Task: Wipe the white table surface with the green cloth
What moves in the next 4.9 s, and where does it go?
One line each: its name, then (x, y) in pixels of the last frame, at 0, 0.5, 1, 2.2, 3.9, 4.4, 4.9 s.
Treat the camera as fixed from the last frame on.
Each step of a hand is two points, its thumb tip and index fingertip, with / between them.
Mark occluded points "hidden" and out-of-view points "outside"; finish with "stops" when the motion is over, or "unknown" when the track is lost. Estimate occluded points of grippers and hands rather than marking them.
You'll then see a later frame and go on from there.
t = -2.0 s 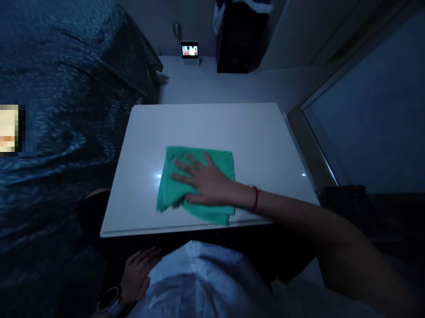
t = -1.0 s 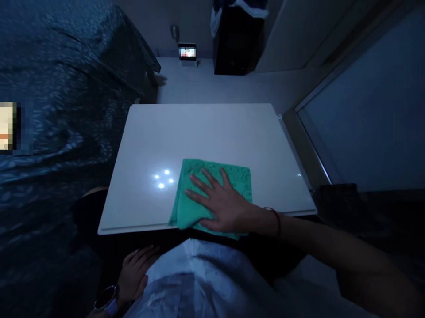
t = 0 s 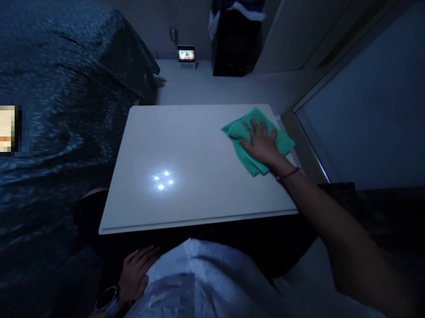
green cloth: (258, 140) (233, 195) (270, 140) (265, 135) (123, 198) (185, 117) (147, 156)
right hand: (237, 142)/(241, 125) (218, 212)/(206, 185) (263, 135)/(269, 122) (252, 130)/(258, 117) (110, 207)/(82, 192) (164, 116)/(175, 97) (126, 173)/(125, 141)

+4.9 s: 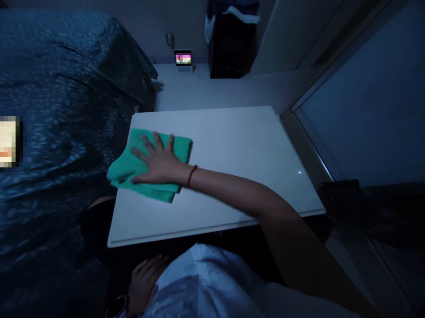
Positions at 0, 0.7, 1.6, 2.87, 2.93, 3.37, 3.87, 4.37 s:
green cloth: (151, 163) (199, 129) (137, 216) (176, 178) (157, 194) (178, 178) (270, 128) (195, 184)
right hand: (131, 182)/(129, 149) (184, 132)/(183, 115) (132, 238)/(108, 214) (155, 194)/(156, 162) (141, 211)/(138, 178) (162, 191)/(153, 166) (267, 122)/(275, 111) (176, 198)/(174, 167)

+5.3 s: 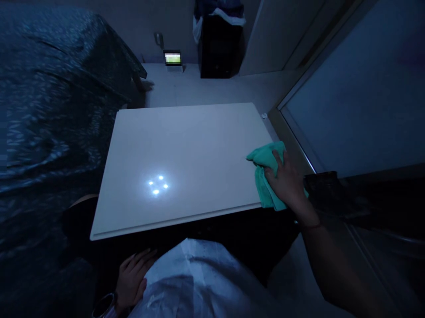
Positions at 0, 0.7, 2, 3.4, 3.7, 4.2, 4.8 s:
green cloth: (274, 175) (127, 216) (246, 112) (197, 118) (249, 119) (147, 135) (188, 130)
right hand: (267, 167)/(273, 152) (130, 230)/(95, 228) (244, 103)/(252, 101) (184, 114)/(189, 102) (244, 110)/(253, 103) (126, 138)/(140, 118) (176, 132)/(176, 118)

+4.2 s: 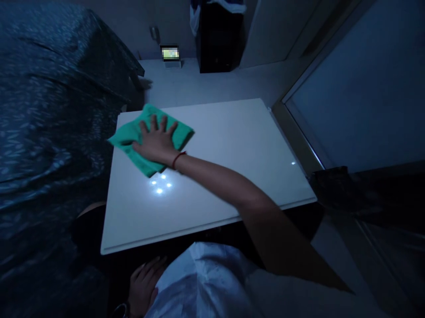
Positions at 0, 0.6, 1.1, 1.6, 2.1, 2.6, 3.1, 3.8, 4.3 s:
green cloth: (151, 139) (193, 131) (257, 135) (141, 164) (204, 142) (268, 152) (141, 174) (265, 154) (216, 173)
right hand: (130, 143)/(143, 121) (181, 134)/(180, 119) (243, 130)/(254, 118) (115, 173)/(122, 146) (191, 145)/(189, 128) (251, 148)/(260, 133) (113, 189)/(116, 160) (251, 154)/(248, 138) (196, 179)/(200, 153)

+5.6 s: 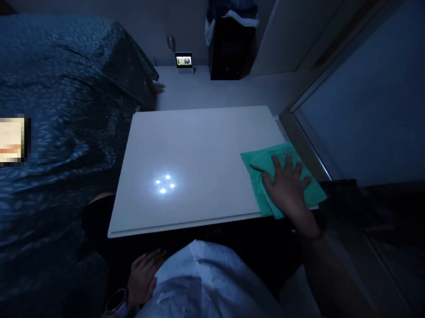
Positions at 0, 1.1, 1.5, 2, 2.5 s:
green cloth: (281, 179) (237, 195) (276, 165) (257, 115) (273, 171)
right hand: (263, 172)/(272, 157) (217, 214)/(220, 183) (263, 161)/(270, 144) (250, 107)/(260, 100) (259, 173)/(259, 153)

